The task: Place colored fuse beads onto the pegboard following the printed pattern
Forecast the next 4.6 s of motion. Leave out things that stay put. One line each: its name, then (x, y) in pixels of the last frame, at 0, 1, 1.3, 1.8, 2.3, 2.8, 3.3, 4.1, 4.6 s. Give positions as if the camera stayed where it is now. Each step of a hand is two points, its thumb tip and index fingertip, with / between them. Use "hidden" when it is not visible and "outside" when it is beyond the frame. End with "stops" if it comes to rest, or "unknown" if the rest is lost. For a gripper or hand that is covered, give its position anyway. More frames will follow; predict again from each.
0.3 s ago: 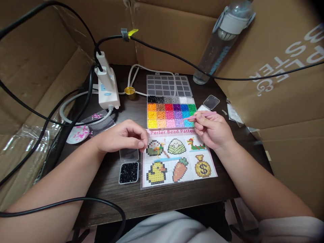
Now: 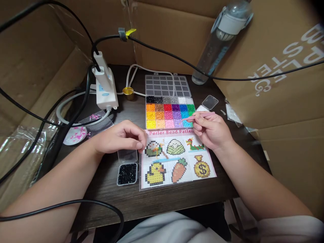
pink tweezers: (196, 117) (180, 124) (178, 130) (189, 120) (192, 118) stops
right hand: (193, 115)/(192, 119) (175, 125)/(174, 126) (170, 132)/(169, 135) (184, 120)/(182, 123) (188, 116)/(188, 121) stops

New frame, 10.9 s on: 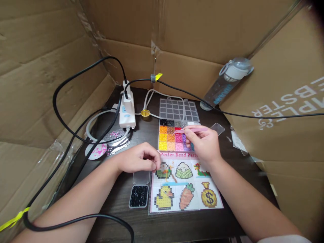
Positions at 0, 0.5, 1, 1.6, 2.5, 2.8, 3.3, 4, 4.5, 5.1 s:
pink tweezers: (191, 130) (200, 131) (180, 130) (177, 133) (180, 133) (206, 128) (216, 152) (214, 152) (211, 154) (211, 152)
left hand: (157, 171)/(157, 174) (158, 169)/(157, 173) (158, 170)/(158, 173) (158, 170)/(158, 173) (159, 170)/(159, 173) (161, 170)/(159, 173) (164, 170)/(161, 172) (164, 165)/(159, 171) (164, 170)/(160, 173) (164, 169)/(162, 172)
right hand: (185, 128)/(183, 131) (197, 130)/(198, 133) (173, 129)/(169, 129) (170, 132)/(167, 133) (173, 130)/(170, 130) (195, 126)/(192, 128) (205, 150)/(204, 153) (209, 149)/(208, 154) (205, 153)/(205, 155) (206, 151)/(206, 155)

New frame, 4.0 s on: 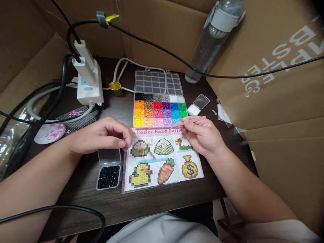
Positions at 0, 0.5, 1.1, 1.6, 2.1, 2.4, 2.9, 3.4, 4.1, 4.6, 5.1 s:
pink tweezers: (189, 122) (185, 125) (187, 123) (180, 135) (173, 136) (187, 124) (185, 126) (165, 142) (164, 144) (168, 137) (167, 111)
left hand: (129, 143)/(127, 150) (130, 148)/(127, 152) (130, 147)/(129, 152) (131, 150)/(129, 153) (131, 150)/(129, 153) (132, 149)/(128, 153) (131, 150)/(129, 153) (131, 150)/(129, 154) (130, 151)/(129, 154) (128, 151)/(127, 155) (126, 151)/(124, 154)
right hand: (183, 120)/(184, 126) (179, 124)/(180, 128) (180, 123)/(181, 127) (169, 136)/(167, 138) (161, 138)/(160, 140) (177, 124)/(175, 126) (175, 127)/(174, 128) (155, 145)/(152, 147) (155, 147)/(151, 148) (161, 139)/(157, 140) (157, 110)/(155, 111)

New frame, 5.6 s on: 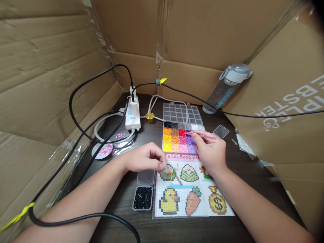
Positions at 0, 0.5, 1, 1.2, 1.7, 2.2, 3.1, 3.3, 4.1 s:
pink tweezers: (201, 135) (189, 131) (180, 135) (180, 135) (180, 134) (180, 134) (235, 146) (233, 157) (197, 173)
right hand: (192, 134)/(189, 133) (180, 130)/(179, 129) (173, 133)/(171, 132) (173, 134)/(171, 133) (173, 133)/(170, 132) (173, 133)/(171, 133) (226, 141)/(222, 142) (222, 154)/(218, 153) (188, 172)/(185, 172)

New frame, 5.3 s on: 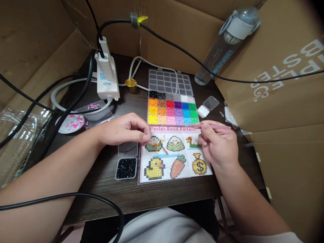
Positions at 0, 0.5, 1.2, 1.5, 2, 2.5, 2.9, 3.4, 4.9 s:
pink tweezers: (209, 126) (184, 141) (180, 142) (181, 142) (186, 102) (167, 103) (167, 103) (166, 103) (178, 102)
right hand: (201, 123)/(199, 126) (175, 141)/(172, 142) (171, 143)/(168, 143) (171, 142)/(169, 143) (176, 102)/(173, 103) (157, 101)/(157, 101) (157, 102)/(156, 102) (157, 101)/(156, 102) (166, 98)/(165, 100)

